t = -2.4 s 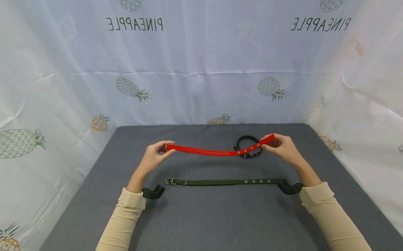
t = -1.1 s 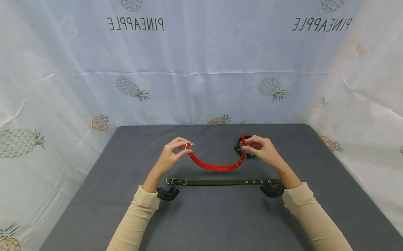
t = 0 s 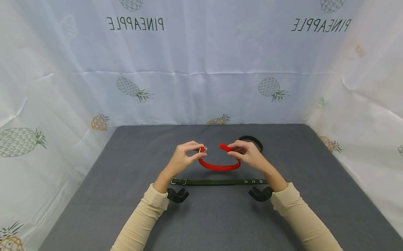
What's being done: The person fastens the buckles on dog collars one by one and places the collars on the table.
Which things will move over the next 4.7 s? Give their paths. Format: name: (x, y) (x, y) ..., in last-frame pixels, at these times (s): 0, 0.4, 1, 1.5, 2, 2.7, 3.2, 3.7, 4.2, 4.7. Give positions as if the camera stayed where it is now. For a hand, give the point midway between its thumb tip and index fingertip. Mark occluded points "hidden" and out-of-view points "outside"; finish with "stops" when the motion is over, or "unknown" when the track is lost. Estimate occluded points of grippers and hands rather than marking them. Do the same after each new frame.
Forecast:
red dog collar: (220, 167) (219, 168) (220, 168) (220, 169) (220, 169) (218, 174) (219, 176) (220, 176) (218, 174) (216, 173)
left hand: (206, 154) (209, 155) (211, 157) (212, 157) (212, 158) (213, 163) (217, 162) (215, 156) stops
right hand: (228, 154) (222, 155) (220, 157) (220, 159) (219, 159) (214, 158) (214, 157) (218, 154) (218, 154) (215, 155)

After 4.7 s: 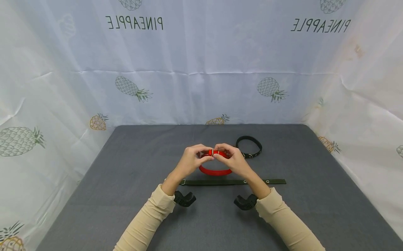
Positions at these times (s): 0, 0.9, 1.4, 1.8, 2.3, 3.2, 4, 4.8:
left hand: (214, 157) (211, 154) (213, 155) (213, 155) (209, 153) (202, 150) (201, 149) (212, 155)

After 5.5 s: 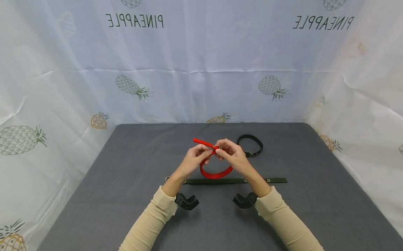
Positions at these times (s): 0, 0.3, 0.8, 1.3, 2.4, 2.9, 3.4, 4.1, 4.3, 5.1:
red dog collar: (215, 176) (216, 176) (213, 171) (214, 173) (214, 169) (213, 168) (212, 168) (210, 165) stops

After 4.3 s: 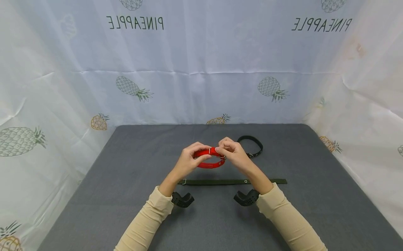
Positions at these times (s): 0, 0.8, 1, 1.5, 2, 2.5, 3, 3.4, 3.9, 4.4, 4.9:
red dog collar: (210, 165) (209, 165) (210, 169) (209, 169) (210, 169) (210, 169) (207, 167) (208, 167) (208, 164) (209, 157) (210, 147)
left hand: (212, 155) (211, 156) (212, 156) (210, 154) (211, 155) (210, 156) (205, 151) (204, 151) (202, 150) (192, 147) (187, 152)
right hand: (219, 154) (217, 155) (216, 154) (216, 154) (216, 156) (215, 157) (220, 154) (220, 155) (219, 152) (219, 146) (219, 143)

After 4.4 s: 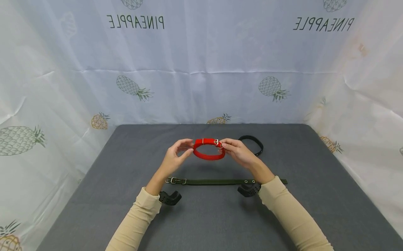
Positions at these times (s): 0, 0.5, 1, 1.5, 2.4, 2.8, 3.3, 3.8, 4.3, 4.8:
red dog collar: (209, 157) (210, 147) (211, 139) (209, 138) (207, 141) (207, 143) stops
left hand: (192, 147) (187, 152) (185, 162) (187, 164) (187, 164) (187, 164) (188, 163) (187, 162) (184, 161) (180, 167)
right hand: (220, 146) (219, 143) (219, 141) (216, 142) (210, 147) (209, 151) (208, 153) (211, 150) (225, 152) (247, 167)

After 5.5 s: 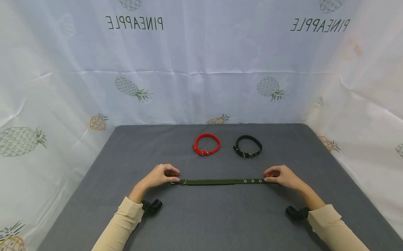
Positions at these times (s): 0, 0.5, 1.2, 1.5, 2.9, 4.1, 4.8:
olive green dog collar: (222, 182) (222, 182) (222, 179) (222, 172) (219, 160) (220, 165) (220, 173)
left hand: (178, 179) (178, 185) (176, 180) (175, 174) (174, 158) (191, 149) (204, 153)
right hand: (265, 180) (269, 185) (270, 180) (269, 175) (267, 157) (245, 144) (228, 152)

